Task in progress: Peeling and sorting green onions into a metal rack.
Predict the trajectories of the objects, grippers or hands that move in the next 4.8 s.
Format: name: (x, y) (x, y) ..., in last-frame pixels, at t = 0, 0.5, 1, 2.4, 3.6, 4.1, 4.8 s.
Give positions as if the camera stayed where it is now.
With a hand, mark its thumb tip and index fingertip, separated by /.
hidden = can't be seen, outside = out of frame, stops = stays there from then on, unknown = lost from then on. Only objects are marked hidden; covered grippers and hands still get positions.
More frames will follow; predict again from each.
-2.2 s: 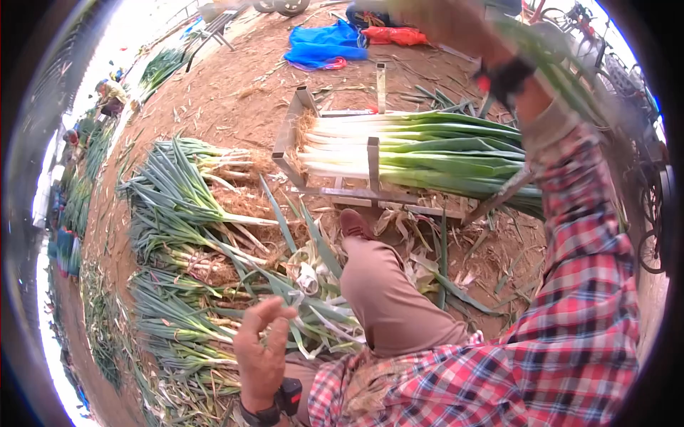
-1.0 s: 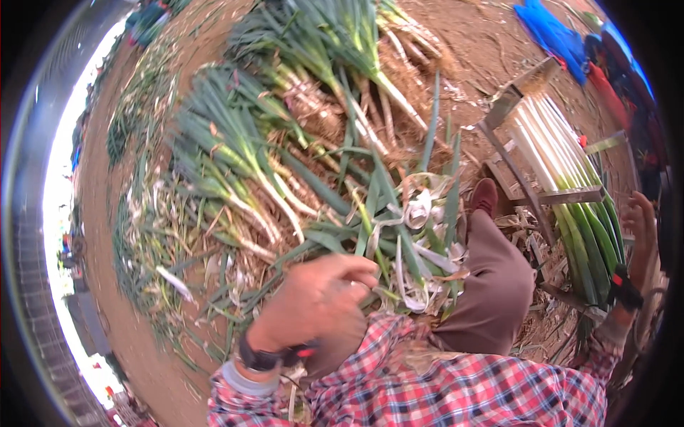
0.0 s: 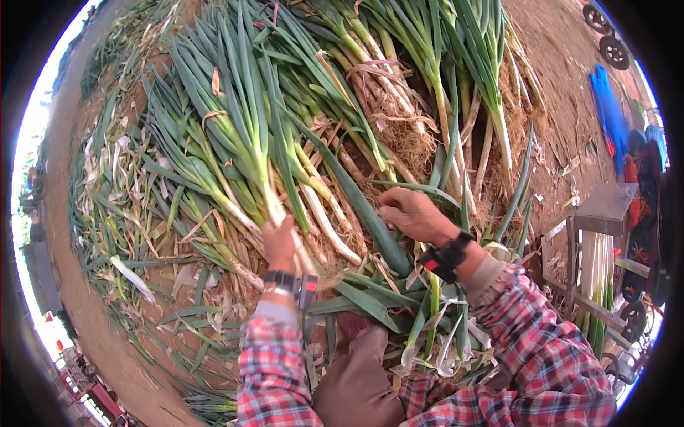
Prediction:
bunch of unpeeled green onions: (262, 181) (210, 191) (230, 220) (241, 189) (241, 189) (241, 189) hidden
unpeeled green onion: (294, 171) (295, 173) (229, 202) (262, 135) (262, 135) (262, 135) hidden
thick green onion with a long bent leaf: hidden hidden hidden (356, 128) (356, 150) (415, 238) outside
left hand: (289, 215)/(286, 218) (244, 219)/(232, 218) (247, 232)/(222, 231) (390, 200)/(398, 173) (357, 209)/(363, 182) (396, 222)/(416, 224) unknown
right hand: (384, 211)/(384, 206) (309, 210)/(325, 186) (327, 196)/(340, 169) (431, 92)/(439, 97) (380, 206)/(388, 197) (464, 398)/(466, 365) outside

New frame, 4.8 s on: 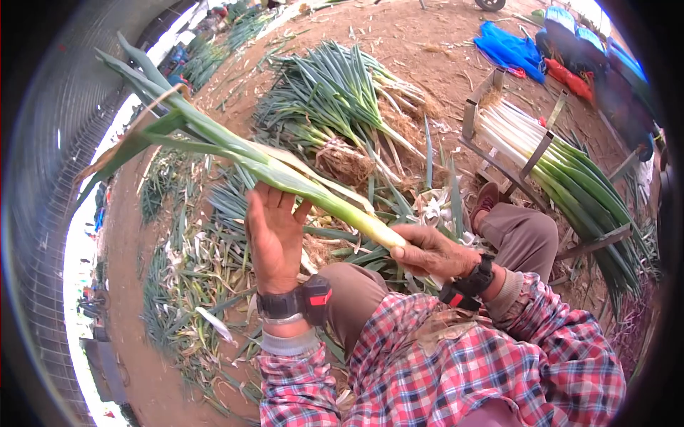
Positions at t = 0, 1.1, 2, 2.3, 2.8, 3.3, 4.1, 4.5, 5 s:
thick green onion with a long bent leaf: (294, 184) (279, 214) (318, 223) (315, 228) (320, 231) (318, 232) (293, 255) (299, 262) (300, 264)
left hand: (256, 194)/(270, 168) (244, 200)/(275, 165) (278, 196)/(306, 172) (265, 199)/(293, 172) (262, 201)/(289, 176) (261, 198)/(286, 177) (237, 233)/(248, 214) (243, 242)/(256, 213) (243, 243)/(257, 215)
right hand: (396, 252)/(382, 243) (430, 253)/(428, 234) (365, 268)/(371, 251) (391, 275)/(395, 266) (399, 274)/(404, 266) (430, 313)/(433, 305) (356, 283)/(361, 269) (363, 273)/(365, 266) (354, 287)/(358, 274)

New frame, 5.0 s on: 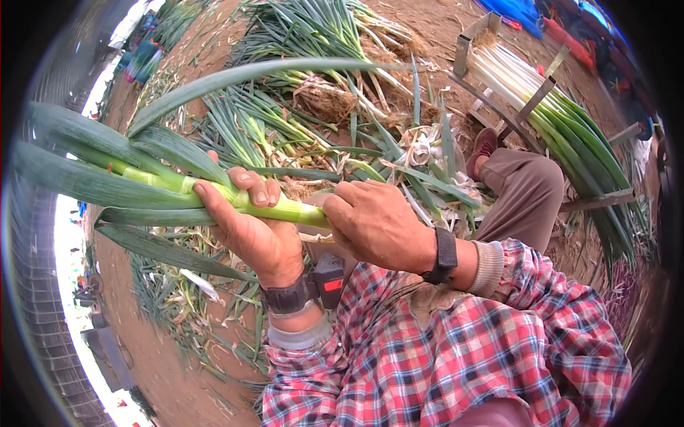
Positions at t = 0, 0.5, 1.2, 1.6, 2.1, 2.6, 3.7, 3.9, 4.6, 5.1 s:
thick green onion with a long bent leaf: (273, 208) (259, 205) (289, 129) (301, 47) (309, 156) (297, 165) (302, 127) (272, 168) (272, 185) (274, 191)
left hand: (193, 187)/(213, 153) (168, 197)/(200, 137) (342, 192)/(337, 166) (359, 236)/(350, 209) (238, 110)/(283, 73) (196, 152)/(279, 65) (207, 109)/(204, 92) (162, 146)/(201, 93) (189, 155)/(214, 120) (163, 196)/(223, 119)
right hand: (334, 231)/(338, 214) (385, 179)/(383, 185) (363, 193)/(351, 188) (373, 116)/(361, 100) (346, 190)/(343, 162) (355, 216)/(365, 190) (448, 230)/(452, 214) (456, 244)/(451, 233) (344, 221)/(337, 194) (358, 205)/(354, 197)

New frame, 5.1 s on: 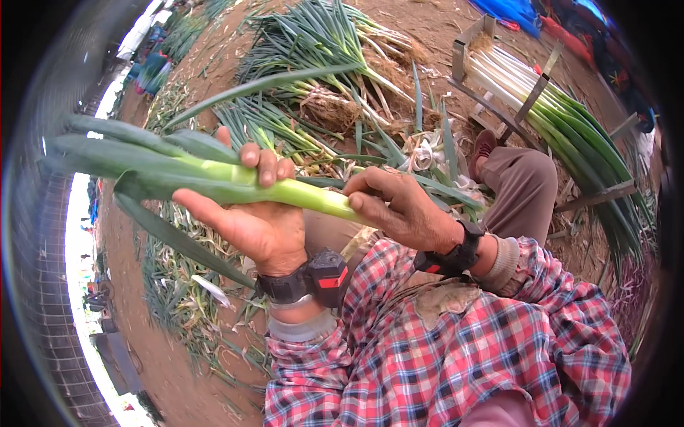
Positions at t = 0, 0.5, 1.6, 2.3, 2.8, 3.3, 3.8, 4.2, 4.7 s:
thick green onion with a long bent leaf: (278, 191) (270, 146) (246, 201) (267, 187) (283, 189) (266, 190) (275, 176) (279, 173) (267, 170)
long green onion leaf: (176, 237) (213, 190) (453, 140) stops
left hand: (178, 194)/(232, 127) (250, 145)/(262, 128) (191, 192)/(209, 132) (201, 161)/(238, 118) (231, 157)/(237, 134) (164, 175)/(217, 121) (166, 143)/(216, 107) (206, 118)/(239, 108) (194, 115)/(223, 115)
right hand: (355, 204)/(352, 197) (296, 163)/(295, 138) (302, 216)/(296, 197) (328, 214)/(328, 196) (337, 206)/(345, 198) (416, 163)/(409, 168) (334, 212)/(333, 183) (343, 217)/(351, 199) (368, 226)/(371, 216)

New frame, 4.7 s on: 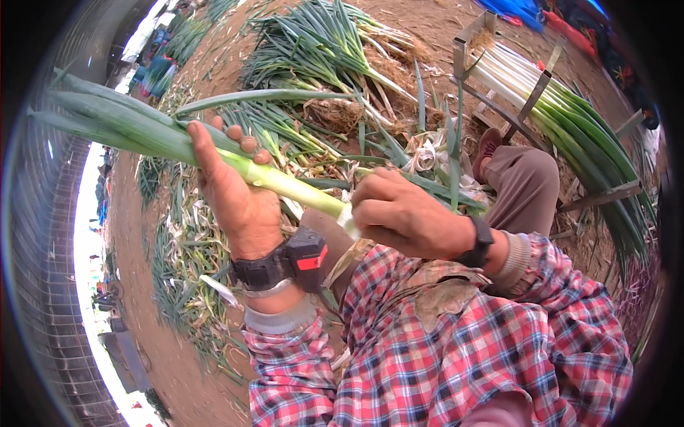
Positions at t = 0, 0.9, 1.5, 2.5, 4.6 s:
thick green onion with a long bent leaf: (262, 176) (228, 229) (203, 264) (345, 54) hidden
white onion skin strip: (348, 217) (469, 225) (500, 209) hidden (449, 188)
left hand: (191, 127)/(221, 123) (141, 200)/(150, 202) (123, 251)/(130, 252) (317, 127)/(292, 114) (457, 111)/(460, 95)
right hand: (362, 228)/(365, 219) (504, 217)/(507, 204) (534, 224)/(537, 219) (342, 32)/(339, 39) unknown

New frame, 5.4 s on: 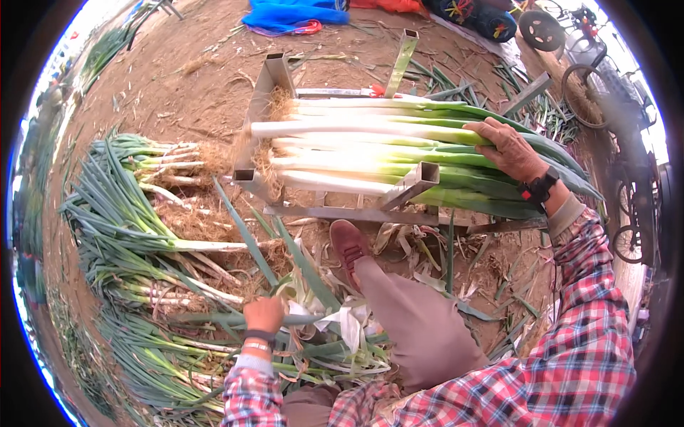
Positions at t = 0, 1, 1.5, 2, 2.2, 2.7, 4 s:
thick green onion with a long bent leaf: (449, 135) (408, 143) (382, 157) hidden hidden hidden hidden
large leafy green onion: hidden hidden hidden hidden (141, 312) (154, 300) outside
left hand: (279, 302)/(277, 304) (344, 169)/(333, 151) (355, 180)/(342, 161) (216, 377)/(209, 366) (176, 406)/(171, 400) (216, 385)/(205, 388) outside
right hand: (478, 150)/(468, 129) (457, 155)/(446, 138) (453, 152)/(444, 143) (400, 261)/(377, 242) (224, 293)/(224, 279) (207, 299)/(200, 278) (312, 367)/(298, 352)

